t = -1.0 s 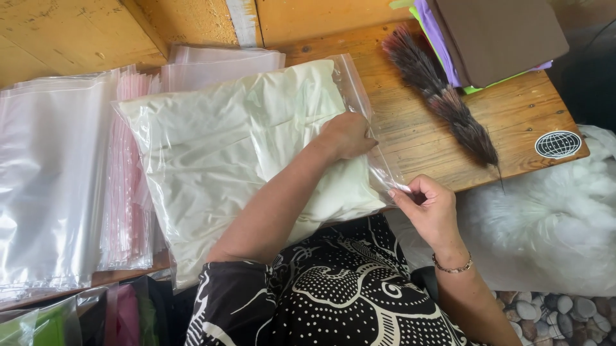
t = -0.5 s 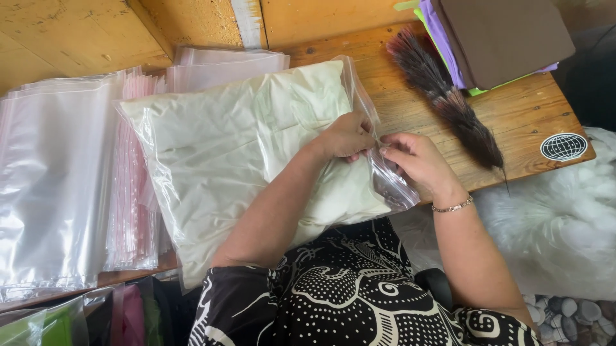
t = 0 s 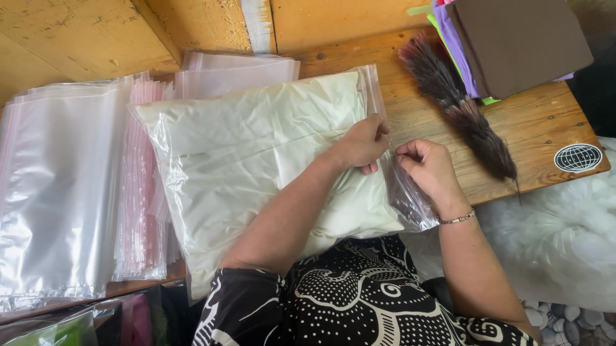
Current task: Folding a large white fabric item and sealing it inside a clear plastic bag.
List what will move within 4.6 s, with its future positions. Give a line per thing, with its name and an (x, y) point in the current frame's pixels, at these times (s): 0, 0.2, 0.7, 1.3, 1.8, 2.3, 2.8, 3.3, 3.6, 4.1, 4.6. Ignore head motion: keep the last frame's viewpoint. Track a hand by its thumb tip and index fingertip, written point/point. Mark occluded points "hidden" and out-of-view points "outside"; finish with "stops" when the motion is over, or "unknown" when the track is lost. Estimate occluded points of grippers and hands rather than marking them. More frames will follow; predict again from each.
left hand: (382, 143)/(383, 136) (376, 138)/(374, 127) (384, 119)/(389, 103) (375, 112)/(368, 106) (371, 111)/(367, 97) (381, 119)/(369, 95) (389, 122)/(369, 94) (388, 122)/(369, 95) (388, 123)/(370, 95) (384, 118)/(370, 95) (383, 118)/(369, 86)
right hand: (400, 159)/(398, 152) (398, 159)/(397, 152) (394, 166)/(395, 163) (402, 159)/(404, 155) (408, 154)/(410, 158) (406, 159)/(411, 160) (408, 158)/(414, 162) (408, 156)/(415, 160) (408, 160)/(395, 142) (408, 162)/(394, 144) (408, 156)/(395, 132)

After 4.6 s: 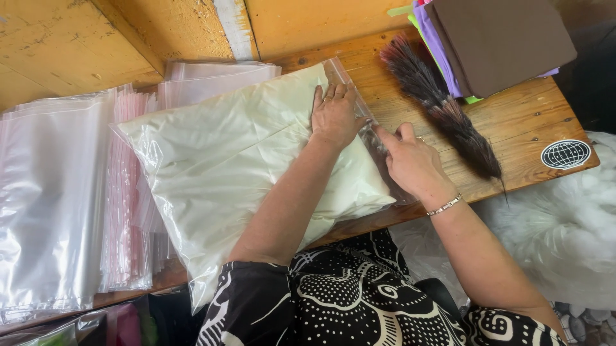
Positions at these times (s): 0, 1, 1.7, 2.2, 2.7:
left hand: (367, 120)/(352, 89) (364, 110)/(354, 89) (355, 105)/(354, 93) (353, 107)/(356, 101) (360, 112)/(353, 93)
right hand: (391, 158)/(378, 135) (387, 154)/(374, 129) (381, 135)/(372, 122) (377, 128)/(373, 126) (393, 149)/(370, 120)

